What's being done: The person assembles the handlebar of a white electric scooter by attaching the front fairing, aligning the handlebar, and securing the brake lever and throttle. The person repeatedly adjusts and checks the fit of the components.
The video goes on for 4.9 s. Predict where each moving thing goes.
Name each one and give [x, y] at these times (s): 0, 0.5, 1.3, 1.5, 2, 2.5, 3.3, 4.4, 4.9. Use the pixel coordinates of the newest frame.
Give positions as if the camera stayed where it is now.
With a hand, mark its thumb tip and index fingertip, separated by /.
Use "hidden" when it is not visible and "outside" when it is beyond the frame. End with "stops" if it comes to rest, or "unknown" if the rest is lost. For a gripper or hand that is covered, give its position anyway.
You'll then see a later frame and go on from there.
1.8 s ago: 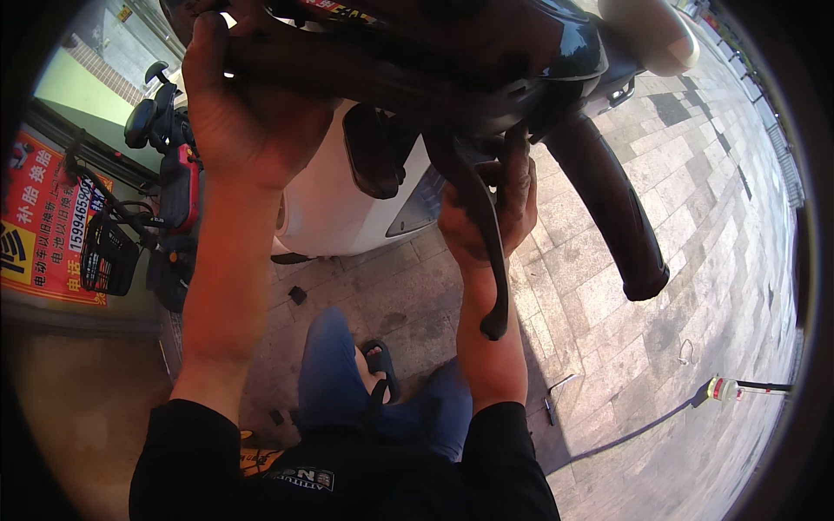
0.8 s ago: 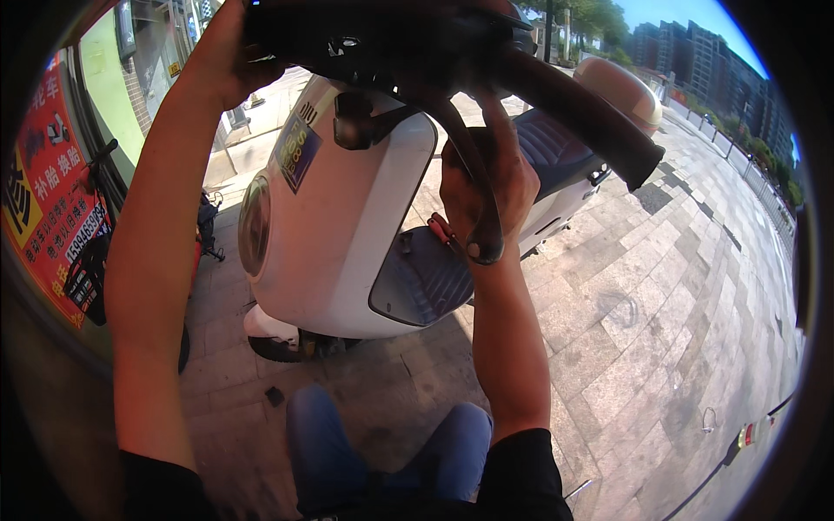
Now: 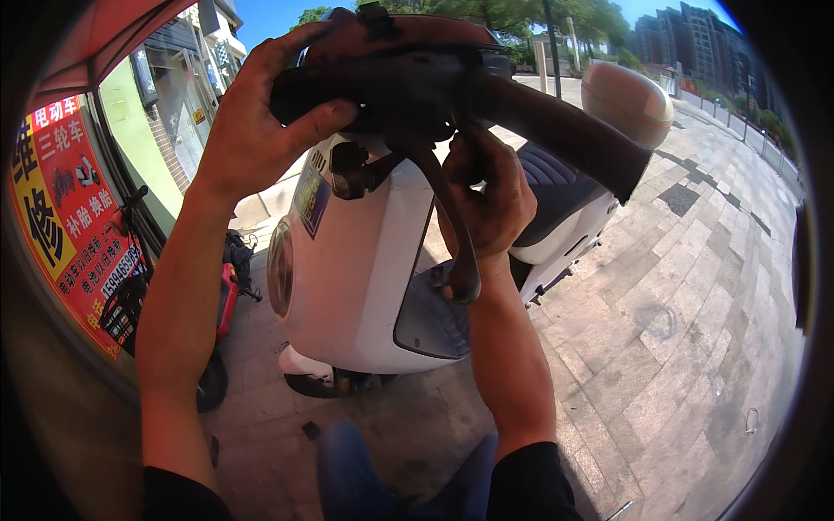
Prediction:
black plastic handlebar fairing: [332, 94] [339, 76] [338, 77] [338, 77] [337, 80] [333, 86] [339, 88] [343, 84] [347, 87]
left hand: [340, 111]/[318, 31] [316, 91]/[345, 35] [308, 96]/[330, 45] [307, 97]/[328, 45] [309, 97]/[328, 49] [304, 109]/[323, 59] [316, 109]/[335, 57] [316, 107]/[334, 53] [317, 107]/[341, 57]
right hand: [454, 150]/[465, 125] [434, 163]/[449, 132] [440, 165]/[460, 146] [427, 155]/[442, 142] [426, 152]/[442, 142] [432, 147]/[452, 132] [395, 187]/[429, 131] [432, 206]/[452, 128] [445, 184]/[457, 131]

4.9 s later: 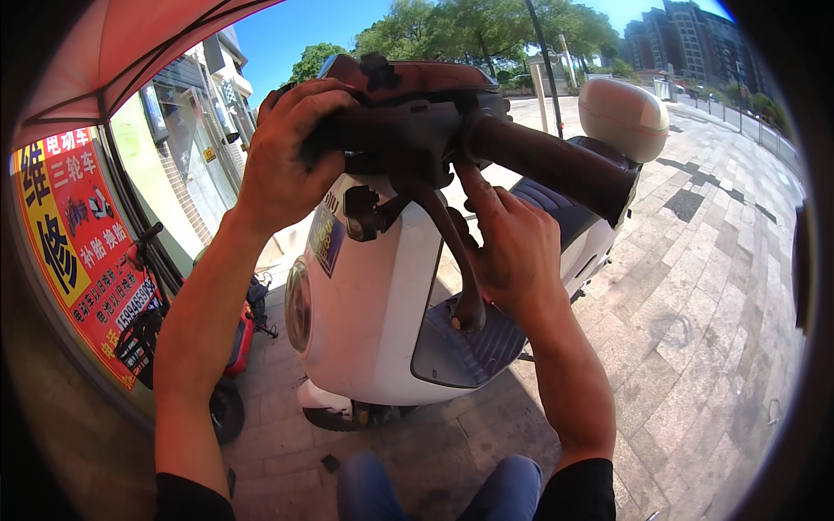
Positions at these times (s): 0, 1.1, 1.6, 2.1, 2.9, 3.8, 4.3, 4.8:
black plastic handlebar fairing: [354, 133] [288, 152] [323, 194] [314, 162] [336, 183] [302, 155] [292, 153] [341, 213]
left hand: [328, 152]/[348, 104] [343, 215]/[331, 142] [291, 155]/[324, 159] [307, 118]/[332, 148] [283, 137]/[313, 142] [285, 110]/[310, 119] [282, 107]/[296, 119] [286, 110]/[307, 120]
right hand: [451, 220]/[459, 168] [441, 270]/[432, 188] [463, 270]/[445, 223] [422, 225]/[430, 185] [348, 210]/[419, 259] [307, 150]/[349, 164] [301, 172]/[386, 193] [372, 286]/[399, 288]

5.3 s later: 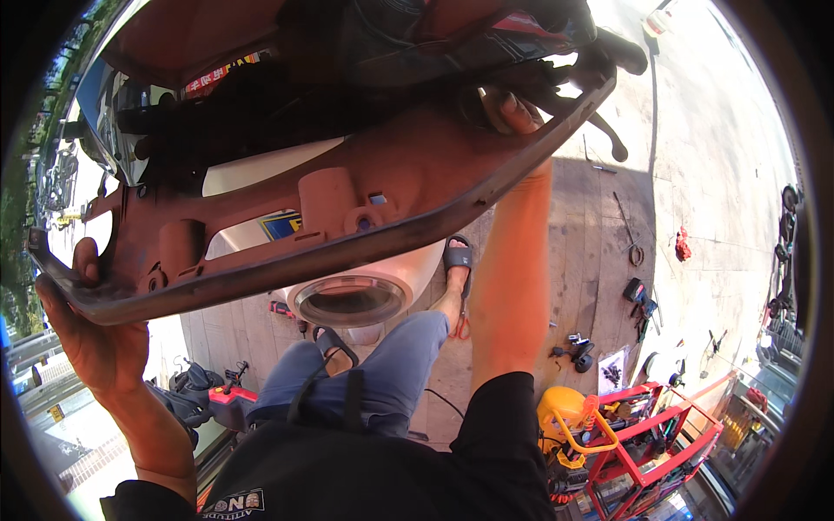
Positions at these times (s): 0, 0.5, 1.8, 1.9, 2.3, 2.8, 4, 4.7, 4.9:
black plastic handlebar fairing: [319, 228] [325, 238] [320, 237] [322, 239] [330, 228] [321, 194] [282, 191] [288, 169] [288, 189]
left hand: [45, 285]/[89, 248] [40, 283]/[85, 245] [43, 306]/[71, 232] [40, 306]/[69, 228] [51, 281]/[82, 237] [46, 276]/[83, 236] [86, 263]/[116, 188] [74, 244]/[113, 187] [88, 255]/[125, 177]
right hand: [511, 91]/[488, 67] [502, 98]/[483, 73] [483, 74]/[468, 54] [484, 71]/[468, 51] [480, 66]/[465, 46] [480, 61]/[466, 42] [483, 55]/[470, 35] [490, 57]/[478, 37] [493, 55]/[481, 36]

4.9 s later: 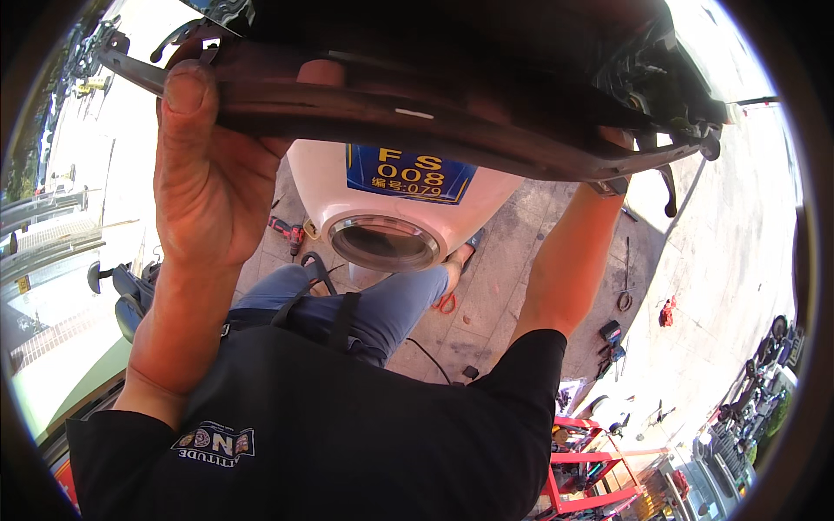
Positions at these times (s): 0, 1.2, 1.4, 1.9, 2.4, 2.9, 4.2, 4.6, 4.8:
black plastic handlebar fairing: [397, 115] [412, 160] [406, 160] [395, 162] [390, 173] [273, 68] [301, 19] outside outside
left hand: [154, 96]/[231, 28] [126, 137]/[194, 60] [117, 137]/[201, 51] [117, 129]/[201, 50] [163, 145]/[197, 73] [217, 103]/[250, 78] [298, 29]/[321, 30] [310, 23]/[336, 33] [320, 19]/[354, 30]
right hand: [602, 85]/[598, 64] [582, 95]/[579, 76] [579, 91]/[576, 73] [561, 95]/[558, 77] [577, 242]/[575, 227] [303, 124]/[263, 16] [303, 78]/[304, 25] [310, 54]/[320, 16] [296, 54]/outside

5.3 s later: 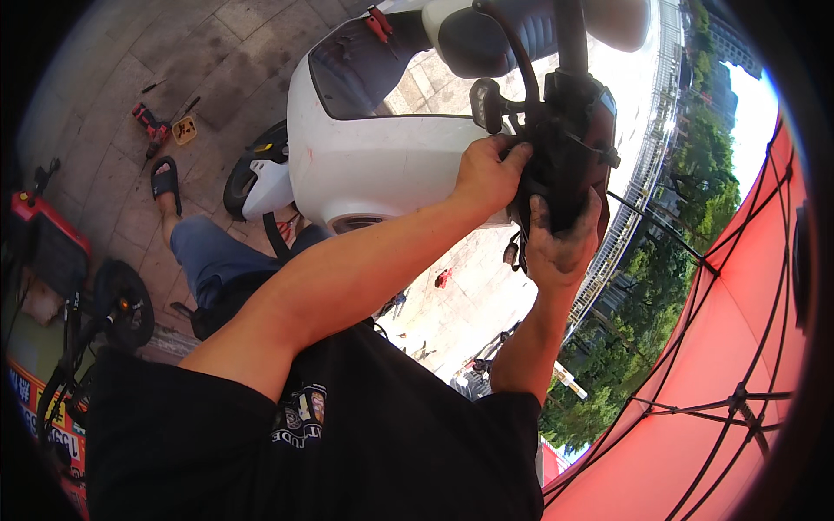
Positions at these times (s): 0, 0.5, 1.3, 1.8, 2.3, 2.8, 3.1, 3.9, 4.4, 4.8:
black plastic handlebar fairing: [560, 182] [557, 172] [553, 170] [547, 156] [547, 173] [539, 180] [527, 189] [510, 201] [517, 208] [497, 226]
left hand: [526, 147]/[521, 149] [524, 139]/[520, 148] [526, 143]/[526, 150] [524, 136]/[523, 143] [531, 172]/[532, 165] [547, 206]/[525, 153] [547, 194]/[520, 152] [542, 177]/[517, 158] [189, 93]/[193, 84] [70, 129]/[76, 127]
right hand: [537, 197]/[583, 177] [533, 184]/[581, 156] [526, 194]/[589, 161] [521, 185]/[578, 148] [516, 184]/[570, 178] [493, 209]/[547, 212] [449, 255]/[464, 244] [534, 268]/[531, 230] [537, 276]/[516, 228] [521, 281]/[514, 246]

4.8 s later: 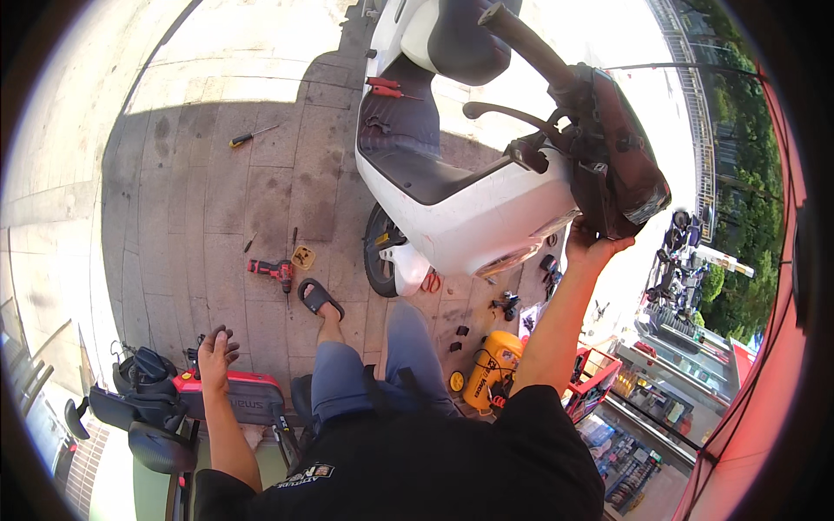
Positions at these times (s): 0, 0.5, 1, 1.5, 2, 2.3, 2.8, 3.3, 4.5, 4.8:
black plastic handlebar fairing: [593, 202] [600, 224] [579, 236] [596, 240] [623, 247] [614, 224] [618, 230] [620, 231] [625, 227] [619, 223]
left hand: [222, 327]/[223, 320] [485, 91]/[511, 40] [498, 127]/[503, 132] [577, 164]/[601, 132] [592, 165]/[606, 129] [596, 163]/[610, 129] [595, 162]/[613, 128] [569, 149]/[585, 149] [579, 156]/[599, 170] [582, 155]/[589, 159]
right hand: [632, 238]/[614, 209] [558, 195]/[611, 243] [566, 196]/[616, 250] [613, 219]/[642, 263] [598, 214]/[626, 238] [587, 202]/[607, 209] [590, 210]/[610, 203] [589, 209]/[608, 200] [576, 213]/[602, 202] [589, 208]/[607, 198]

